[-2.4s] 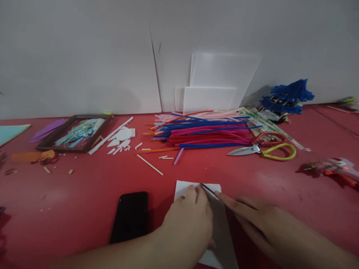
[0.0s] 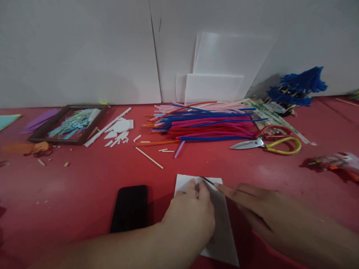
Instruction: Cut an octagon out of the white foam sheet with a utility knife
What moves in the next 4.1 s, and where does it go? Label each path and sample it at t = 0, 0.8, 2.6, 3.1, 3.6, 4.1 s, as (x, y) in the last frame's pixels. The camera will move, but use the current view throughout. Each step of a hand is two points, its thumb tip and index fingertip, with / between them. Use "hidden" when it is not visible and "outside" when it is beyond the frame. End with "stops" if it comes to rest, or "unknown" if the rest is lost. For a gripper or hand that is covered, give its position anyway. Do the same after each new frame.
white foam sheet: (206, 218) (206, 215) (206, 217) (213, 227) stops
green and black utility knife: (232, 201) (234, 200) (266, 202) (241, 217) (239, 210) (236, 213)
left hand: (203, 219)/(209, 194) (201, 219)/(208, 194) (202, 223)/(191, 181) (207, 246)/(206, 196) (206, 241)/(205, 201) (200, 242)/(208, 202)
right hand: (248, 206)/(213, 191) (243, 206)/(209, 194) (278, 220)/(240, 200) (245, 217)/(215, 188) (245, 216)/(214, 193) (253, 219)/(209, 191)

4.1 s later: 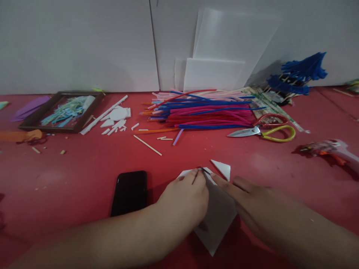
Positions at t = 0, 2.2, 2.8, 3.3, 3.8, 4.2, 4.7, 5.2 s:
green and black utility knife: (229, 194) (252, 201) (239, 211) (238, 210) (237, 210) (238, 210) (230, 204) (228, 201)
left hand: (195, 221)/(203, 186) (198, 237)/(198, 187) (204, 237)/(204, 189) (194, 223)/(201, 188) (192, 222)/(203, 187) (192, 223)/(202, 187) (204, 206)/(203, 187) (198, 208)/(201, 185)
right hand: (244, 200)/(205, 176) (256, 204)/(223, 177) (249, 221)/(211, 190) (256, 226)/(215, 189) (259, 228)/(217, 190) (256, 225)/(216, 189) (240, 211)/(209, 182) (247, 221)/(208, 181)

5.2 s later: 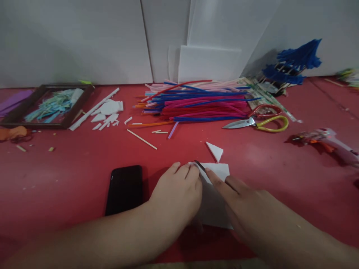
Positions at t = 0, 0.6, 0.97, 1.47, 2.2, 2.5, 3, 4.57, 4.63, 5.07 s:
green and black utility knife: (222, 191) (221, 191) (221, 191) (225, 195) (230, 199) (230, 200) (233, 203) (271, 171) (258, 156) (248, 145)
left hand: (193, 200)/(196, 177) (192, 218)/(197, 178) (196, 226)/(198, 178) (194, 226)/(197, 178) (196, 228)/(196, 177) (198, 227)/(197, 177) (194, 227)/(196, 180) (200, 206)/(193, 172) (194, 189)/(190, 167) (185, 170)/(184, 167)
right hand: (240, 209)/(203, 173) (237, 210)/(201, 174) (235, 206)/(201, 175) (247, 215)/(203, 176) (256, 221)/(208, 181) (261, 224)/(209, 182) (265, 231)/(212, 184) (255, 174)/(250, 162) (246, 166)/(248, 158) (230, 136)/(235, 140)

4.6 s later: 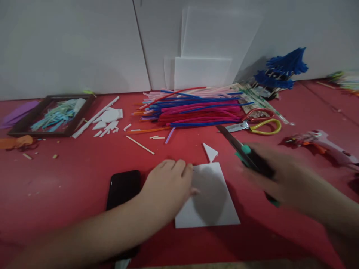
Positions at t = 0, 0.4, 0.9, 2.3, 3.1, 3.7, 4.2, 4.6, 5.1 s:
white foam sheet: (204, 196) (204, 196) (204, 196) (204, 196) (201, 189) stops
green and black utility knife: (251, 160) (242, 149) (241, 147) (239, 151) (225, 188) (218, 190) (213, 187) stops
left hand: (192, 193)/(188, 171) (182, 175)/(182, 171) (208, 150)/(204, 151) (163, 161)/(160, 148) (197, 214)/(186, 176) (188, 212)/(189, 178) (182, 199)/(191, 174) (186, 196)/(191, 173) (191, 218)/(192, 171)
right hand: (239, 170)/(242, 162) (224, 141)/(230, 144) (224, 138)/(215, 136) (226, 143)/(225, 142) (223, 189)/(204, 166) (219, 190)/(196, 167) (221, 197)/(192, 169) (221, 202)/(193, 173) (221, 199)/(192, 179)

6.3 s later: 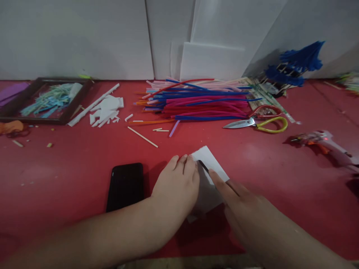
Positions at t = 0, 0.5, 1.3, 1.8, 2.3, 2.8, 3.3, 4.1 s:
white foam sheet: (204, 185) (204, 185) (205, 192) (203, 196) (211, 188) (209, 202) (210, 208) (209, 204)
green and black utility knife: (223, 193) (227, 198) (240, 187) (235, 187) (243, 161) (239, 163) (243, 164) (239, 166)
small white foam wedge: hidden hidden hidden hidden (205, 156) (203, 168) (207, 174) hidden
left hand: (185, 195)/(195, 164) (192, 208)/(194, 167) (197, 182)/(194, 163) (195, 172)/(194, 157) (209, 157)/(200, 147) (208, 168)/(203, 157) (215, 174)/(207, 161) (118, 105)/(109, 96)
right hand: (237, 212)/(204, 182) (236, 220)/(203, 198) (229, 170)/(225, 163) (223, 173)/(219, 164) (225, 159)/(229, 145) (221, 169)/(226, 153) (225, 174)/(227, 160) (220, 168)/(219, 157)

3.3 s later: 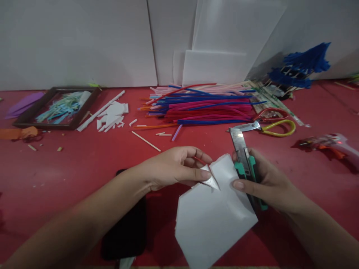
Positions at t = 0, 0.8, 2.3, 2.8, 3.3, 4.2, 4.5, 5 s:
white foam sheet: (213, 214) (213, 210) (207, 193) stops
green and black utility knife: (247, 170) (244, 171) (229, 203) (231, 205) (230, 203) stops
left hand: (218, 179)/(210, 166) (123, 111)/(116, 102) (199, 219)/(200, 178) (200, 204)/(204, 182) (205, 209)/(207, 182) (203, 205)/(206, 185) (204, 207)/(206, 186) (202, 202)/(208, 183)
right hand: (229, 179)/(231, 165) (223, 173)/(223, 161) (234, 207)/(211, 184) (240, 210)/(212, 186) (239, 207)/(213, 184) (235, 202)/(210, 181) (236, 202)/(211, 183) (238, 204)/(210, 183)

